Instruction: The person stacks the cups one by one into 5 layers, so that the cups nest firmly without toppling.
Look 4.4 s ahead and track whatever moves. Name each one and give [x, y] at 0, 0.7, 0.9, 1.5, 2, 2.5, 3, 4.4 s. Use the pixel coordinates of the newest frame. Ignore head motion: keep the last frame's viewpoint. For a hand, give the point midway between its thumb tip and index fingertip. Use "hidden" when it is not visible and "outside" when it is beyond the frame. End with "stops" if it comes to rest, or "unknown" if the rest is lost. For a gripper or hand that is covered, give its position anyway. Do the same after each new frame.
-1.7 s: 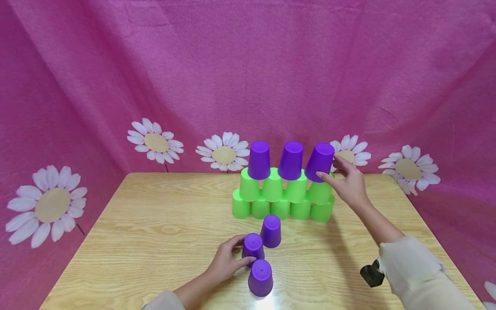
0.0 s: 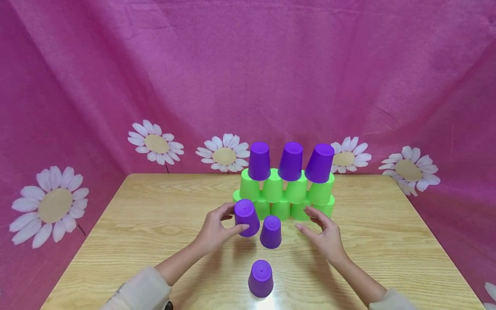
purple plastic cup: [246, 218] [251, 199] [255, 194] [263, 183] [269, 170] [268, 158] [271, 147] [275, 135]
purple plastic cup: [270, 232] [270, 232] [270, 231] [271, 232] [273, 233] [283, 226] [288, 211] [318, 144]
left hand: [249, 213] [252, 195] [255, 190] [263, 180] [268, 168] [269, 156] [271, 146] [277, 133]
right hand: [302, 213] [278, 226] [275, 227] [273, 229] [276, 230] [285, 223] [290, 210] [317, 148]

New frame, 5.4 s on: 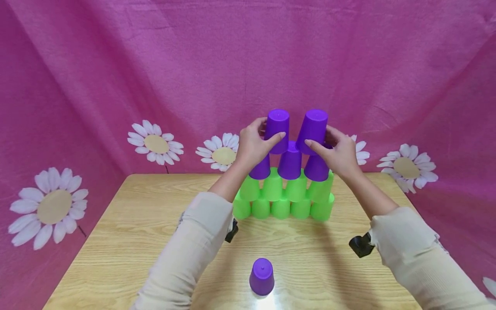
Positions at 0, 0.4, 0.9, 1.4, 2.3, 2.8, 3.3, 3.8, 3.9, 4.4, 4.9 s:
left hand: [278, 127] [277, 126] [273, 129] [265, 151] [256, 177] [255, 198] [257, 218] [259, 241] [260, 245] [265, 263] [266, 270]

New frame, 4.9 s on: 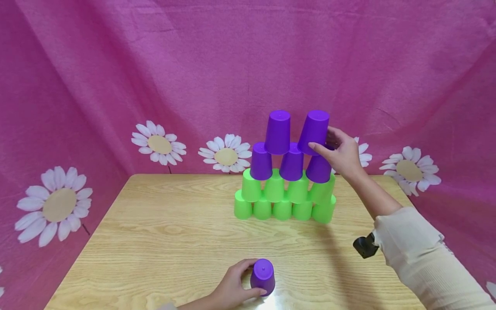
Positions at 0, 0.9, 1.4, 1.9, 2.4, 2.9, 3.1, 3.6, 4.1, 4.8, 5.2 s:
purple plastic cup: [263, 276] [262, 268] [259, 257] [258, 247] [260, 231] [261, 219] [261, 216] [263, 204] [270, 194] [275, 171] [280, 157]
left hand: [267, 271] [263, 265] [260, 254] [260, 243] [261, 228] [263, 218] [262, 215] [264, 205] [270, 195] [275, 176] [279, 164]

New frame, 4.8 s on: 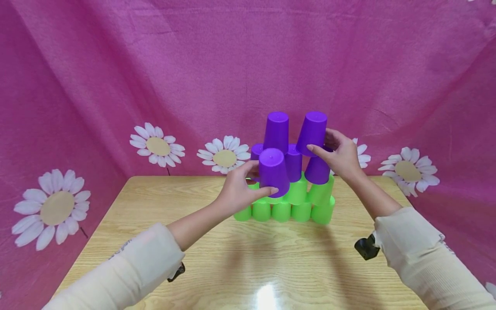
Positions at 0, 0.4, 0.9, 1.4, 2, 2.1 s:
purple plastic cup: [274, 172] [278, 159] [288, 136] [289, 114] [297, 101] [297, 100]
left hand: [274, 177] [278, 165] [286, 144] [288, 122] [296, 108] [296, 107]

